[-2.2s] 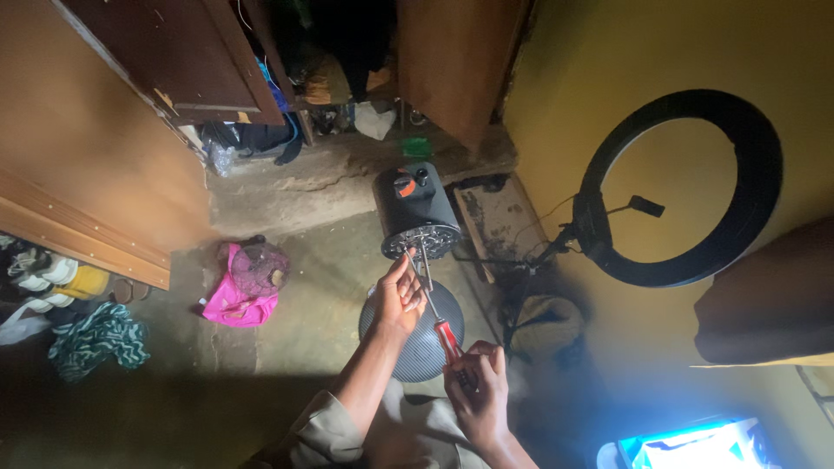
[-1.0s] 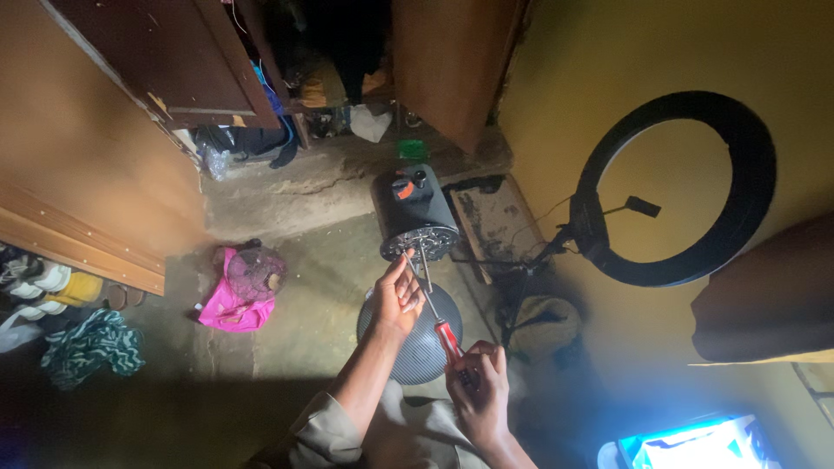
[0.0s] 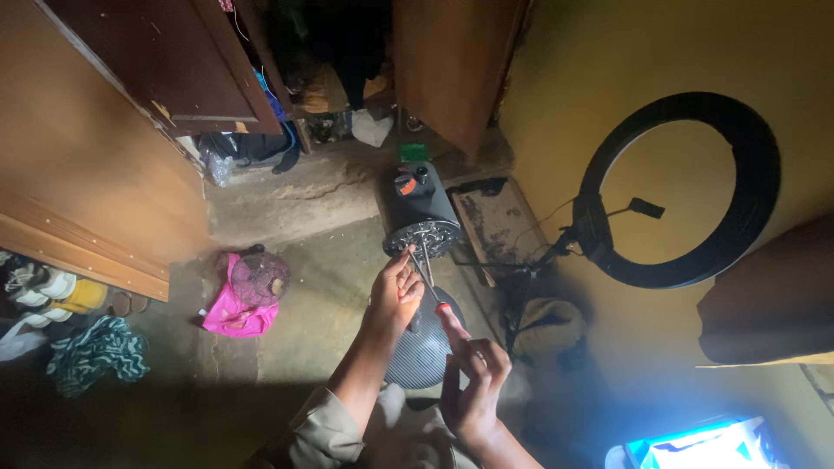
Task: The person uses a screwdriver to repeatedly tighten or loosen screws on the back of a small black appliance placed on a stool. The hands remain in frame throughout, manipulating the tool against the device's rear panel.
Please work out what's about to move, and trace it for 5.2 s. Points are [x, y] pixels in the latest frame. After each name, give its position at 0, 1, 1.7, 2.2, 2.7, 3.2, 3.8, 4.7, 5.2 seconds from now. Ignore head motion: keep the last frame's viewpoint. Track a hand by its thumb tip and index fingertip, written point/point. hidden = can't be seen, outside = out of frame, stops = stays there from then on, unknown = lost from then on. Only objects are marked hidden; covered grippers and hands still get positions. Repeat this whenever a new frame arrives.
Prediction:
red-handled screwdriver: [442, 311] [440, 314] [436, 317] [435, 317] [432, 318] [429, 321] [424, 329] [438, 333] [437, 332]
left hand: [404, 252]/[410, 250] [400, 250]/[408, 248] [399, 247]/[406, 246] [399, 250]/[410, 246] [412, 266]/[414, 276] [410, 266]/[417, 274] [408, 265]/[420, 268] [397, 250]/[399, 257] [397, 252]/[398, 261]
right hand: [455, 358]/[462, 348] [444, 360]/[464, 338] [445, 365]/[462, 349] [430, 366]/[453, 342] [443, 373]/[428, 360] [428, 348]/[440, 325] [438, 350]/[424, 339] [435, 363]/[444, 332] [437, 362]/[444, 335]

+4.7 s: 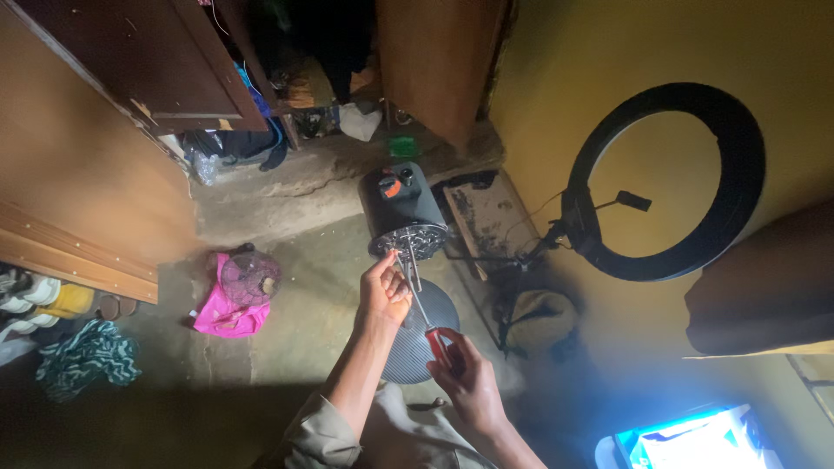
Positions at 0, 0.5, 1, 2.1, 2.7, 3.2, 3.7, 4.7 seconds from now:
red-handled screwdriver: [433, 335] [432, 334] [432, 330] [416, 330] [410, 334] stops
left hand: [390, 251]/[391, 258] [389, 253]/[390, 263] [388, 256]/[390, 263] [386, 258]/[395, 261] [392, 259]/[404, 263] [392, 261]/[402, 269] [391, 258]/[401, 272] [393, 267]/[407, 280]
right hand: [430, 366]/[438, 334] [433, 365]/[439, 336] [432, 357]/[436, 331] [430, 342]/[410, 356] [425, 358]/[406, 352] [423, 376]/[396, 359] [423, 374]/[397, 361] [425, 380]/[394, 370]

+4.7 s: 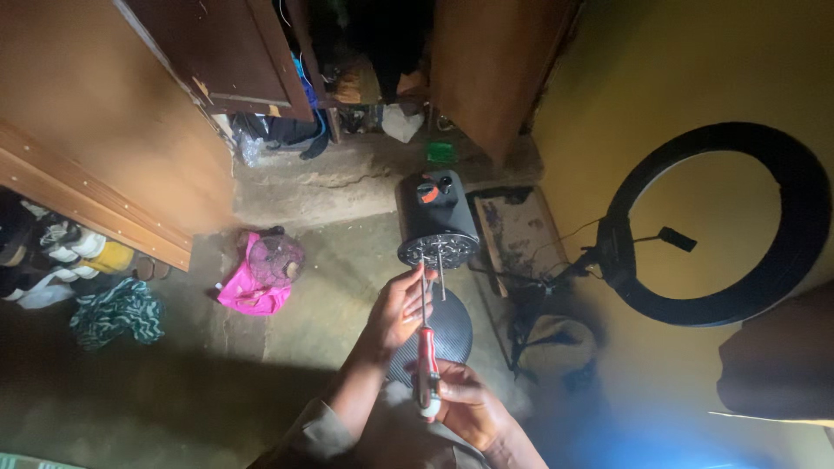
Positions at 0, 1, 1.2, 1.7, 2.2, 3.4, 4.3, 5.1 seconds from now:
red-handled screwdriver: [426, 337] [427, 337] [430, 340] [444, 349] [448, 356] [441, 341] [440, 329] [441, 319]
left hand: [418, 267]/[431, 281] [406, 265]/[417, 264] [406, 260]/[415, 262] [410, 256]/[414, 259] [413, 253]/[417, 262] [410, 253]/[415, 261] [407, 251]/[410, 261] [408, 247]/[414, 253]
right hand: [439, 383]/[408, 368] [422, 393]/[418, 350] [424, 399]/[432, 366] [438, 411]/[452, 380] [457, 430]/[451, 380] [452, 404]/[447, 364] [453, 377]/[444, 375] [457, 359]/[461, 347]

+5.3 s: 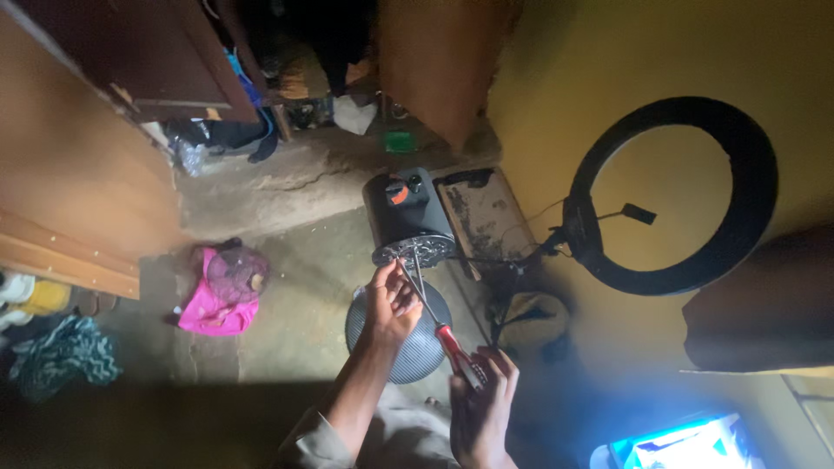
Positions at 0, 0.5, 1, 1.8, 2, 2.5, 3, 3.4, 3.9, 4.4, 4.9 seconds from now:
red-handled screwdriver: [443, 332] [436, 328] [441, 329] [447, 330] [449, 331] [452, 334] [453, 330] [452, 331] [446, 339] [451, 341] [472, 345]
right hand: [454, 377]/[476, 357] [444, 379]/[466, 367] [462, 376]/[480, 355] [451, 377]/[479, 361] [461, 374]/[478, 362] [462, 376]/[482, 369] [463, 384]/[502, 367] [466, 373]/[502, 361] [454, 371]/[495, 355] [455, 374]/[462, 371] [473, 385]/[476, 380]

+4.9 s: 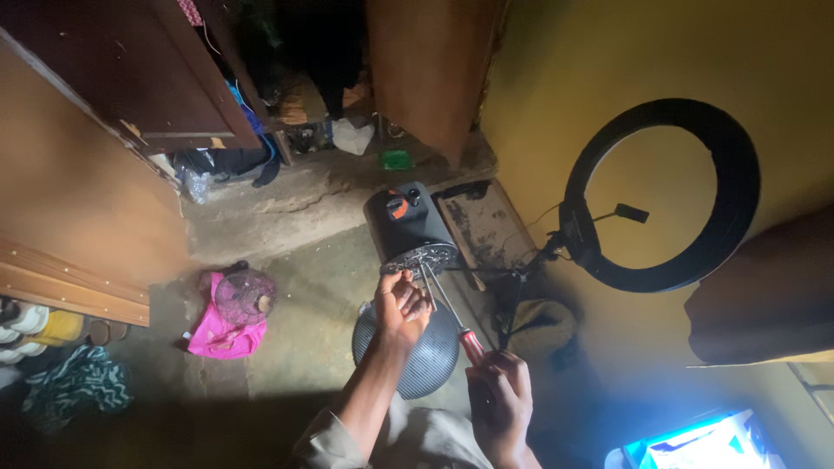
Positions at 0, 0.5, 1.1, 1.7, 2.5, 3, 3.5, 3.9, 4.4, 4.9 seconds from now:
red-handled screwdriver: [468, 337] [470, 341] [460, 351] [466, 354] [465, 351] [463, 349] [470, 346] [471, 347] [460, 346] [383, 349]
left hand: [399, 271]/[405, 278] [392, 275]/[397, 283] [395, 278]/[402, 284] [395, 276]/[390, 308] [394, 273]/[394, 293] [389, 282]/[401, 281] [394, 276]/[399, 280] [394, 275]/[401, 279] [393, 288]/[408, 283] [359, 324]/[371, 332]
right hand: [471, 376]/[473, 371] [478, 383]/[480, 376] [475, 388]/[478, 384] [480, 392]/[483, 387] [479, 385]/[486, 382] [478, 385]/[486, 382] [488, 381]/[496, 377] [489, 382]/[496, 378] [480, 381]/[488, 377] [430, 352]/[418, 359]

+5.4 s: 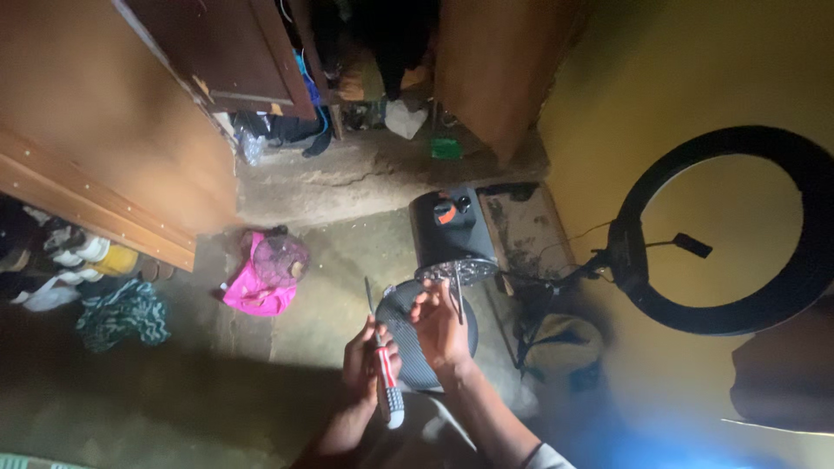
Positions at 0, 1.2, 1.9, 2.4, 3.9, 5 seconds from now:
red-handled screwdriver: [382, 353] [368, 348] [366, 355] [370, 357] [421, 348] [497, 374]
left hand: [367, 319]/[378, 332] [359, 318]/[367, 331] [361, 325]/[371, 338] [364, 328]/[372, 339] [422, 348]/[425, 365] [478, 304]/[490, 306]
right hand: [447, 284]/[429, 285] [449, 271]/[442, 273] [437, 274]/[428, 274] [438, 273]/[431, 275] [406, 385]/[409, 386] [505, 400]/[502, 372]

